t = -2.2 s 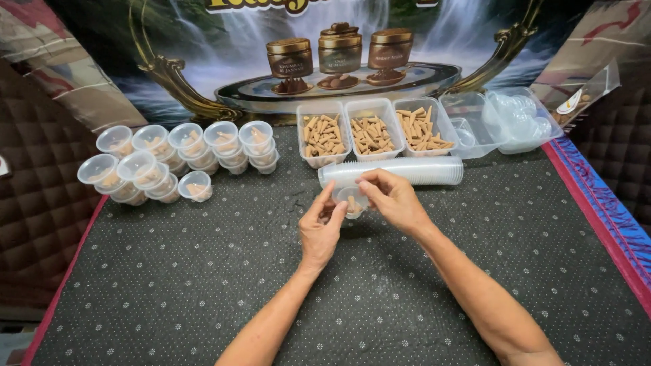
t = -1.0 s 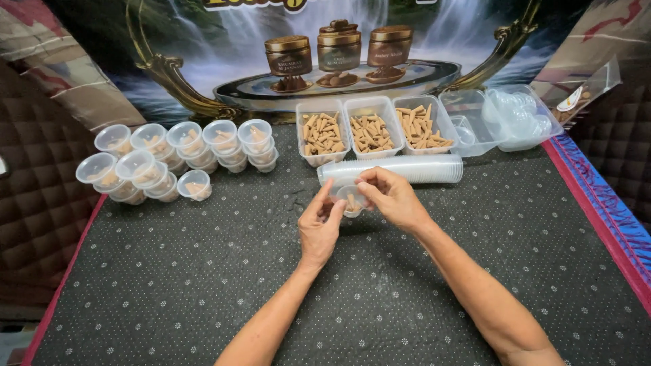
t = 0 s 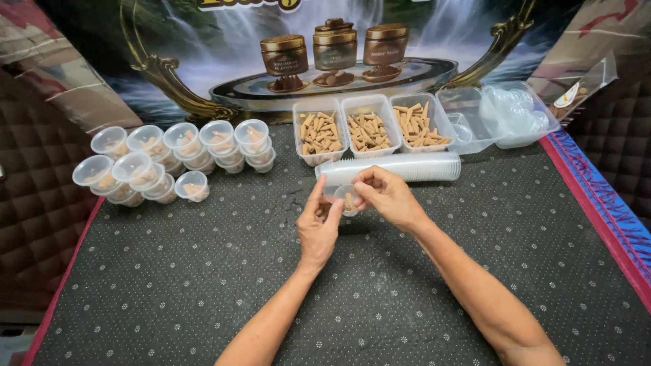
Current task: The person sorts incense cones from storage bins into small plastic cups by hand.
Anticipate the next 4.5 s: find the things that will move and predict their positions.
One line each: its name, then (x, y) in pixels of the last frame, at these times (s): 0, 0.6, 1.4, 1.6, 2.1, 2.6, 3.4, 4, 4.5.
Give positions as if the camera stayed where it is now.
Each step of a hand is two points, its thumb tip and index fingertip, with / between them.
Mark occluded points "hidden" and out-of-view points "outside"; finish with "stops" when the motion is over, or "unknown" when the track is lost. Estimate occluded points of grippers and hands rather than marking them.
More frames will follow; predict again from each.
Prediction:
small clear plastic cup with incense cones: (349, 204) (349, 204) (346, 198) (332, 191) (324, 186) (321, 186) (340, 188) (347, 193) (349, 194)
round clear plastic lid: (345, 196) (344, 196) (372, 158) (376, 158) (370, 167) (346, 193) (343, 188) (348, 193) (350, 193)
left hand: (339, 204)/(319, 178) (339, 203)/(319, 177) (356, 216)/(329, 181) (344, 206)/(313, 176) (338, 201)/(300, 171) (337, 200)/(306, 172) (350, 209)/(324, 172) (344, 202)/(332, 175) (338, 198)/(333, 178)
right hand: (356, 186)/(353, 182) (353, 187)/(350, 181) (388, 161)/(390, 150) (392, 159)/(393, 149) (386, 164)/(388, 154) (361, 188)/(361, 176) (356, 189)/(361, 182) (357, 179)/(349, 170) (359, 180)/(352, 171)

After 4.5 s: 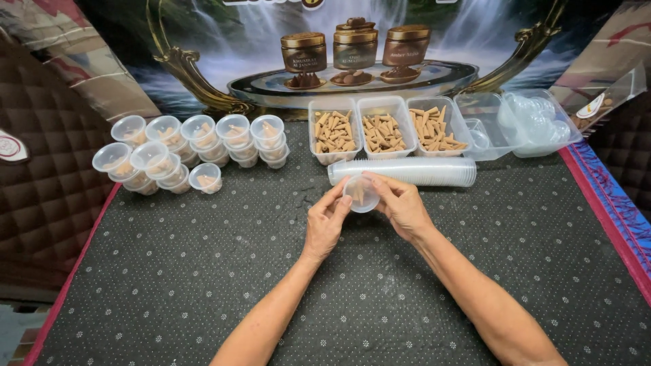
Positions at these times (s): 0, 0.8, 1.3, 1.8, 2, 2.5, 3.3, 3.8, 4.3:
small clear plastic cup with incense cones: (360, 194) (366, 199) (369, 204) (358, 195) (351, 189) (350, 189) (357, 193) (367, 203) (373, 209)
round clear plastic lid: (361, 193) (366, 199) (369, 204) (358, 193) (351, 186) (350, 187) (357, 192) (368, 202) (373, 209)
left hand: (349, 198)/(345, 177) (358, 207)/(350, 181) (362, 211)/(356, 184) (349, 199)/(341, 178) (346, 193)/(335, 175) (345, 195)/(333, 177) (351, 197)/(342, 179) (360, 207)/(353, 185) (366, 213)/(361, 190)
right hand: (372, 181)/(364, 171) (373, 179)/(363, 175) (371, 182)/(362, 178) (369, 183)/(364, 174) (362, 185)/(359, 175) (353, 200)/(354, 183) (371, 180)/(364, 173) (373, 183)/(365, 184) (363, 190)/(365, 192)

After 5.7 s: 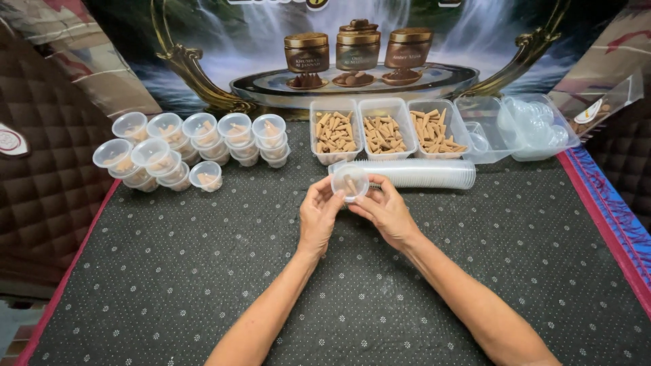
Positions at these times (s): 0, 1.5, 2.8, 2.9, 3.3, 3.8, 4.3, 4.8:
small clear plastic cup with incense cones: (350, 186) (350, 191) (351, 193) (351, 192) (352, 193) (359, 191) (350, 192) (353, 204)
round clear plastic lid: (350, 183) (350, 190) (351, 193) (351, 192) (352, 193) (359, 189) (350, 190) (353, 201)
left hand: (345, 192)/(332, 174) (347, 194)/(325, 170) (347, 194)/(321, 169) (347, 193)/(320, 168) (344, 192)/(319, 170) (357, 200)/(338, 171) (357, 209)/(338, 177) (363, 226)/(342, 194)
right hand: (354, 197)/(362, 176) (353, 206)/(365, 183) (362, 188)/(361, 177) (361, 190)/(365, 173) (351, 207)/(362, 186) (367, 183)/(366, 176) (353, 222)/(355, 176) (360, 218)/(363, 195)

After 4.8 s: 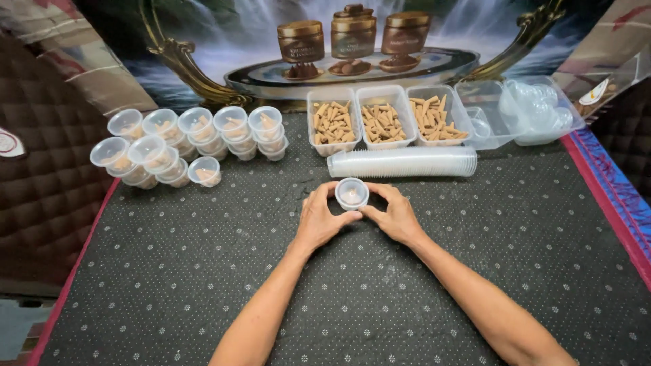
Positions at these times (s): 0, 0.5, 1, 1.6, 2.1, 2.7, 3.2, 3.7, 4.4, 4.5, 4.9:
small clear plastic cup with incense cones: (352, 195) (350, 196) (349, 198) (349, 198) (349, 198) (318, 196) (215, 172) (199, 164) stops
round clear plastic lid: (352, 192) (350, 194) (349, 196) (349, 196) (349, 196) (318, 193) (214, 168) (197, 160) stops
left hand: (363, 218)/(341, 185) (352, 217)/(337, 178) (353, 222)/(335, 186) (353, 218)/(343, 193) (354, 218)/(339, 190) (320, 214)/(312, 195) (220, 188)/(199, 172) (207, 180)/(187, 167) (208, 181)/(190, 171) (208, 181)/(190, 171) (205, 190)/(184, 180)
right hand: (359, 210)/(362, 186) (357, 214)/(361, 190) (359, 211)/(363, 188) (354, 215)/(356, 194) (353, 215)/(356, 194) (323, 212)/(329, 193) (220, 184)/(223, 165) (207, 176)/(208, 156) (209, 179)/(209, 160) (210, 178)/(210, 160) (226, 185)/(226, 162)

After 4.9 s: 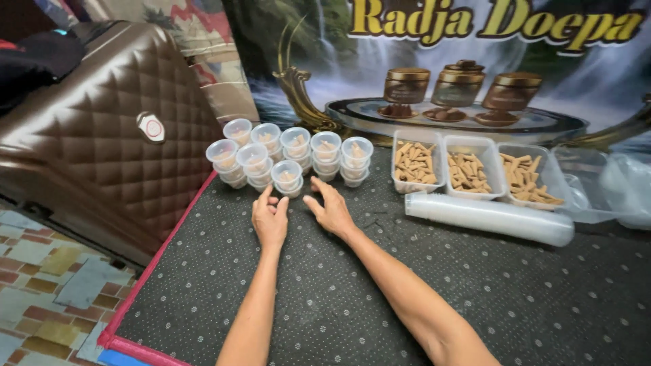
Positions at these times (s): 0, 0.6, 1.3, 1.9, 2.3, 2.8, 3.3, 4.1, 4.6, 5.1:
small clear plastic cup: hidden hidden hidden hidden (414, 207) (385, 204) (424, 226) (439, 240) stops
left hand: (285, 200)/(270, 187) (376, 224)/(377, 214) (426, 249)/(425, 241) (422, 236)/(420, 216) (419, 224)/(415, 198) (390, 217)/(374, 193) (426, 246)/(415, 203) (435, 264)/(428, 222) stops
right hand: (306, 199)/(311, 178) (398, 252)/(398, 236) (439, 258)/(440, 241) (436, 252)/(440, 228) (423, 239)/(433, 209) (423, 237)/(428, 211) (431, 244)/(441, 219) (439, 257)/(453, 227) (439, 257)/(452, 227) (490, 226)/(493, 212)

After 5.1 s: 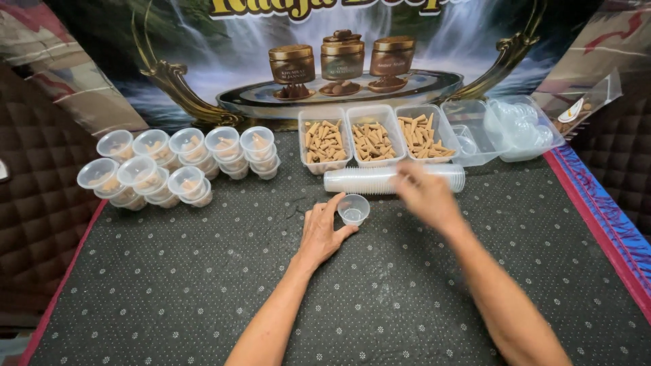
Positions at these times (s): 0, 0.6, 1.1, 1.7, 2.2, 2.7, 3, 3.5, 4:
tan incense cone: hidden hidden (419, 124) (356, 207) (348, 211) stops
right hand: (391, 186)/(393, 172) (416, 143)/(415, 137) (420, 132)/(420, 126) (358, 207)/(364, 199) (365, 218)/(365, 196) (363, 222)/(363, 203) (363, 222)/(362, 204) (412, 136)/(415, 126) (407, 142)/(407, 134)

